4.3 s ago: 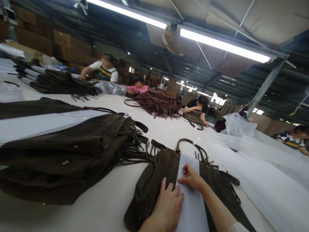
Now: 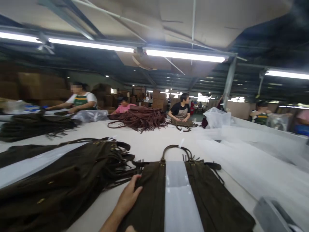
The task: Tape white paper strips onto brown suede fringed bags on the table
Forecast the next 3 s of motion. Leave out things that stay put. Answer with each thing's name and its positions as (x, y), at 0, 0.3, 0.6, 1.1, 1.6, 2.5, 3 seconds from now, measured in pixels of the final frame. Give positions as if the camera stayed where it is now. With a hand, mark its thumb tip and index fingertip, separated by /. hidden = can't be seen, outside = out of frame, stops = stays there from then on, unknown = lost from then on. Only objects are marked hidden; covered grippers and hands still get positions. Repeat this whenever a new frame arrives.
dark brown fringed suede bag with white paper band: (179, 200) (183, 186) (183, 186) (183, 180) (182, 182) (181, 184) (184, 181)
left hand: (142, 187)/(142, 178) (139, 180)/(139, 171) (192, 192)/(196, 182) (236, 196)/(245, 200) (233, 200)/(241, 204) (238, 197)/(233, 183) (236, 191)/(232, 180)

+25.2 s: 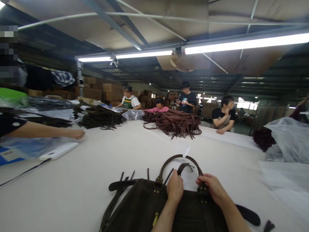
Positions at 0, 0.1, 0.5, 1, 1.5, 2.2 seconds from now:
left hand: (178, 176)/(181, 177) (179, 173)/(181, 176) (191, 177)/(193, 181) (189, 177)/(189, 183) (179, 176)/(178, 179) (179, 178)/(174, 175)
right hand: (200, 177)/(199, 178) (201, 177)/(199, 174) (197, 176)/(201, 177) (202, 171)/(203, 170) (209, 175)/(208, 173) (200, 187)/(196, 186)

